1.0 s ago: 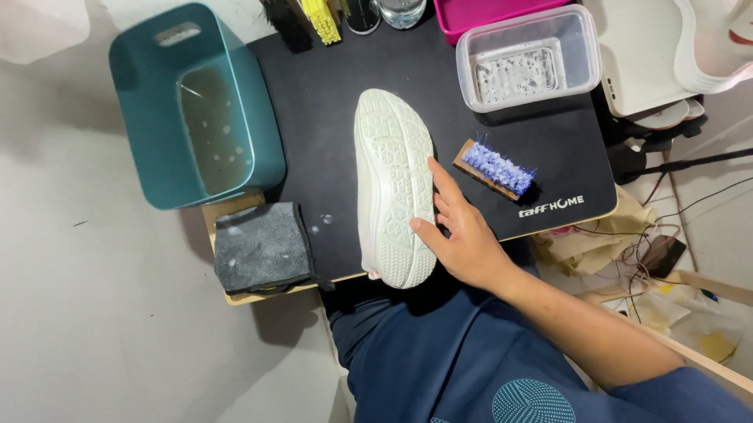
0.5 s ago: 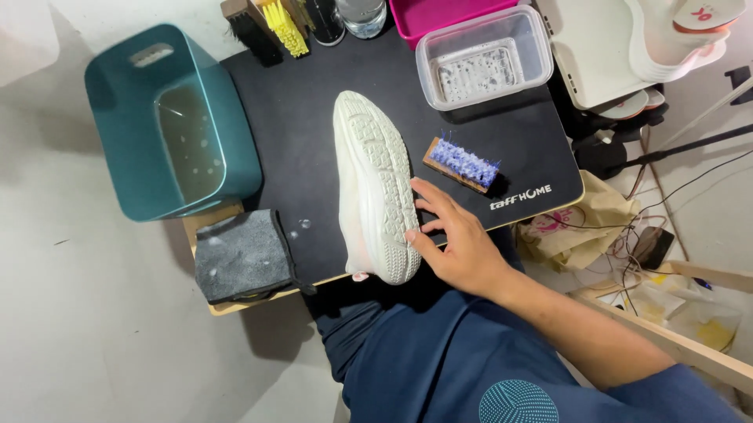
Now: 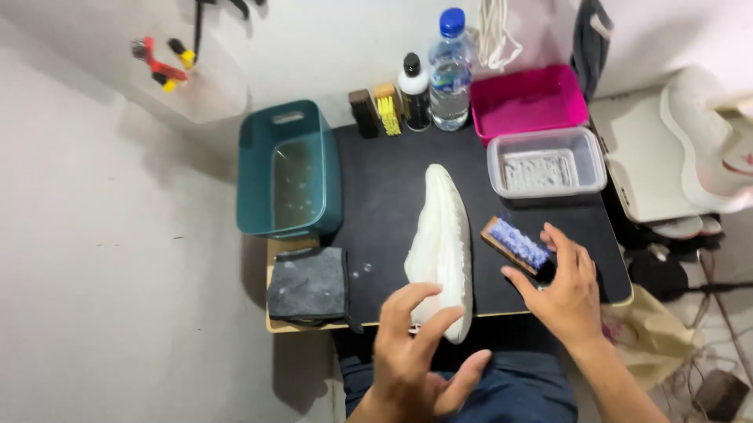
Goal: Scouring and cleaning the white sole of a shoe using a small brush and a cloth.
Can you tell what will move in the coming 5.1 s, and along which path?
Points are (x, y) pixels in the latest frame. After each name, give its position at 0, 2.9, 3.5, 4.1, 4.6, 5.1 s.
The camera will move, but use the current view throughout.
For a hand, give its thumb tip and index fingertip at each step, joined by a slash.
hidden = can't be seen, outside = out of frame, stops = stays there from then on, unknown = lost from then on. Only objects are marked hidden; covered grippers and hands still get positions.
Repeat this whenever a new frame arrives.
white sneaker: (440, 253) (403, 218) (421, 203) (445, 189) (440, 199) (441, 196)
small red-handled brush: (153, 59) (140, 31) (503, 206) (584, 170) (577, 163) (579, 163)
left hand: (483, 351)/(458, 315) (399, 266)/(399, 255) (427, 263)/(404, 255) (440, 255)/(419, 242) (417, 265)/(417, 254) (420, 264)/(417, 251)
right hand: (507, 272)/(548, 228) (87, 7)/outside (498, 192)/(539, 161) (586, 163)/(571, 150) (589, 162)/(560, 146) (584, 159)/(556, 150)

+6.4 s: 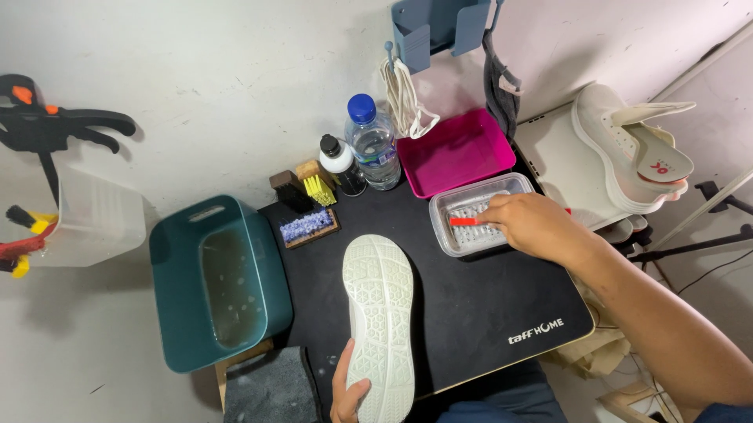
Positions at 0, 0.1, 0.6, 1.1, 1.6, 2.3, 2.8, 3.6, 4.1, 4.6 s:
white sneaker: (380, 328) (380, 329) (380, 334) (381, 335) (382, 332) (366, 332) (357, 334) (356, 337) stops
small red-handled brush: (509, 217) (513, 210) (512, 211) (517, 212) (531, 226) (483, 280) (390, 377) (382, 339) (376, 335) (398, 300)
left hand: (377, 400)/(372, 381) (374, 398)/(371, 381) (386, 413)/(369, 384) (391, 394)/(368, 387) (423, 389)/(365, 385) (413, 401)/(327, 359) (366, 402)/(334, 369) (385, 398)/(325, 365) (374, 396)/(323, 365) (386, 405)/(325, 363)
right hand: (496, 222)/(477, 219) (515, 220)/(484, 212) (500, 215)/(480, 206) (510, 214)/(486, 210) (514, 225)/(502, 219) (460, 264)/(486, 294) (352, 388)/(387, 395) (350, 354)/(383, 358) (348, 346)/(378, 352) (373, 294)/(402, 315)

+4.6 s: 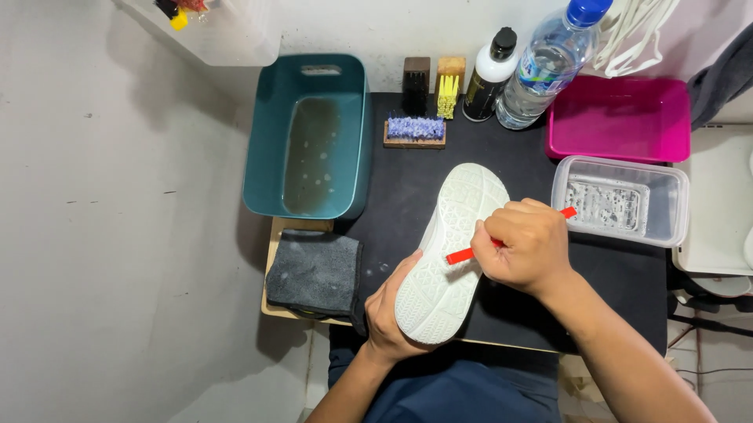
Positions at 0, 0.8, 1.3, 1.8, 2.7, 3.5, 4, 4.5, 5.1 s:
white sneaker: (449, 254) (465, 252) (468, 254) (467, 255) (469, 255) (456, 250) (439, 253) (438, 257) (444, 258)
small red-handled brush: (511, 236) (660, 212) (658, 209) (650, 211) (645, 256) (568, 285) (470, 266) (449, 263) (455, 241)
left hand: (458, 326)/(412, 261) (472, 327)/(421, 259) (477, 329)/(424, 261) (477, 328)/(424, 260) (478, 325)/(425, 260) (463, 322)/(403, 261) (447, 321)/(398, 262) (428, 309)/(404, 266) (439, 319)/(408, 264)
right hand: (484, 219)/(509, 252) (658, 216)/(628, 197) (657, 218)/(612, 199) (642, 219)/(609, 201) (658, 250)/(644, 235) (558, 257)/(580, 301) (431, 270)/(458, 276) (401, 269)/(441, 275) (410, 245)/(446, 256)

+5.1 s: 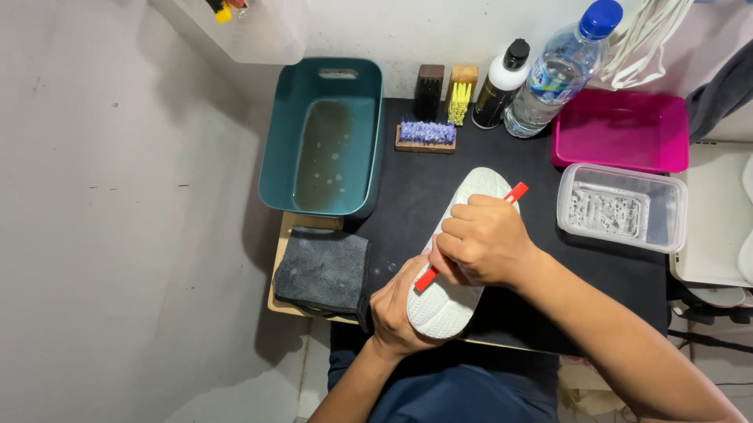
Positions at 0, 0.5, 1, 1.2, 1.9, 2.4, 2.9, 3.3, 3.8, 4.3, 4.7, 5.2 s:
white sneaker: (460, 253) (462, 251) (466, 252) (470, 252) (471, 253) (473, 256) (475, 258) (472, 254) (463, 243) (469, 236) (478, 238) (471, 241)
small red-handled brush: (471, 237) (459, 259) (491, 245) (474, 266) (490, 240) (483, 267) (479, 287) (494, 285) (488, 299) (526, 274) (524, 300) (533, 271)
left hand: (454, 311)/(424, 258) (440, 299)/(423, 262) (449, 307)/(430, 260) (440, 292)/(434, 264) (451, 306)/(434, 265) (446, 301)/(433, 268) (463, 309)/(431, 261) (473, 312)/(427, 258) (467, 302)/(421, 257) (490, 303)/(428, 251) (480, 292)/(434, 246) (490, 297)/(429, 249)
right hand: (427, 240)/(461, 251) (417, 266)/(451, 271) (445, 236)/(479, 260) (432, 267)/(463, 280) (443, 242)/(479, 255) (446, 274)/(473, 282) (444, 293)/(476, 302) (456, 288)/(487, 299) (449, 305)/(473, 314) (481, 274)/(506, 287) (477, 294)/(510, 317) (491, 266)/(521, 286)

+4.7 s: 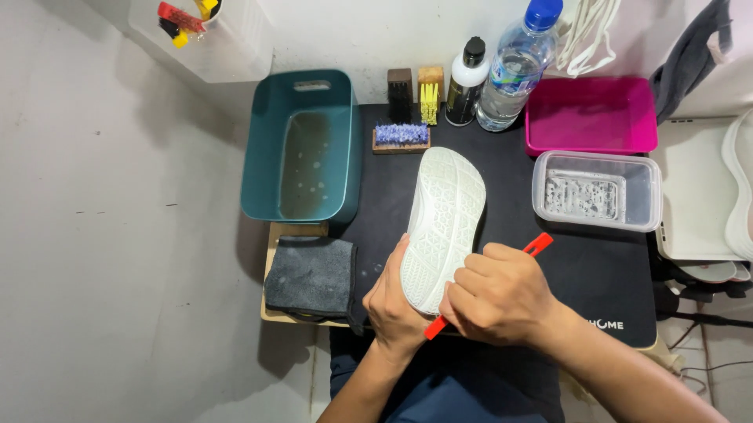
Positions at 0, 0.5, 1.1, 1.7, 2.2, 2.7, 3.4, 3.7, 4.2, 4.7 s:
white sneaker: (444, 230) (439, 233) (434, 249) (431, 250) (435, 247) (440, 247) (434, 249) (433, 251) (440, 250) (441, 248)
small red-handled brush: (488, 286) (499, 257) (485, 257) (476, 270) (501, 241) (490, 253) (516, 256) (693, 219) (620, 191) (635, 180)
left hand: (450, 282)/(403, 242) (461, 287)/(399, 245) (451, 307)/(394, 261) (445, 307)/(391, 261) (444, 309)/(395, 261) (448, 310)/(398, 261) (446, 313)/(391, 261) (443, 304)/(389, 259) (449, 295)/(398, 258) (450, 294)/(399, 257)
right hand: (443, 284)/(476, 304) (459, 256)/(490, 273) (452, 256)/(479, 273) (440, 268)/(468, 285) (464, 234)/(495, 256) (452, 252)/(483, 266) (476, 243)/(502, 268) (631, 190)/(668, 209) (619, 198)/(575, 183) (616, 189)/(593, 175)

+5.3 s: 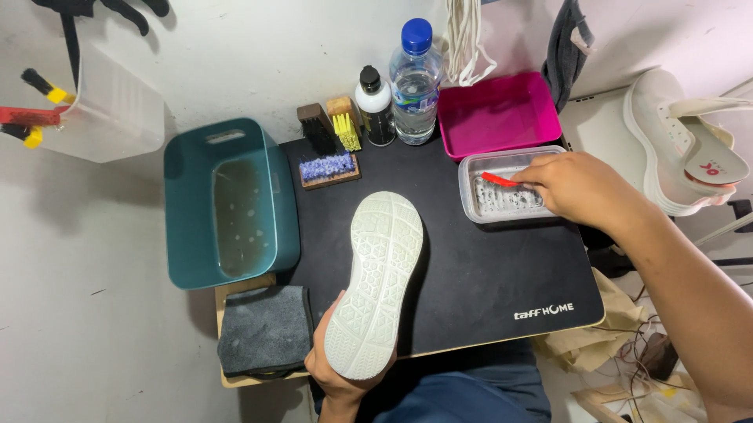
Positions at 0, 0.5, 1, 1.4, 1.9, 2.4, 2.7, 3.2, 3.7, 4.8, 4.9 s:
white sneaker: (375, 284) (372, 286) (368, 290) (364, 292) (366, 291) (366, 292) (365, 293) (364, 294) (366, 294) (365, 298) (363, 300)
small red-handled brush: (544, 186) (568, 184) (404, 300) (407, 258) (382, 292) (386, 280) (393, 278) (413, 255) (382, 312) (391, 284) (395, 269)
left hand: (393, 327)/(338, 304) (407, 356)/(328, 307) (395, 354)/(332, 314) (394, 354)/(330, 313) (394, 353)/(334, 312) (396, 353)/(336, 315) (396, 355)/(333, 316) (393, 358)/(331, 319) (395, 372)/(331, 318) (393, 361)/(333, 323) (394, 365)/(332, 323)
right hand: (535, 186)/(511, 179) (523, 172)/(559, 196) (368, 302)/(403, 315) (376, 252)/(404, 271) (346, 293)/(381, 306) (352, 278)/(384, 295) (358, 276)/(390, 293) (380, 252)/(409, 271) (347, 315)/(380, 326) (355, 289)/(390, 302) (359, 271)/(391, 288)

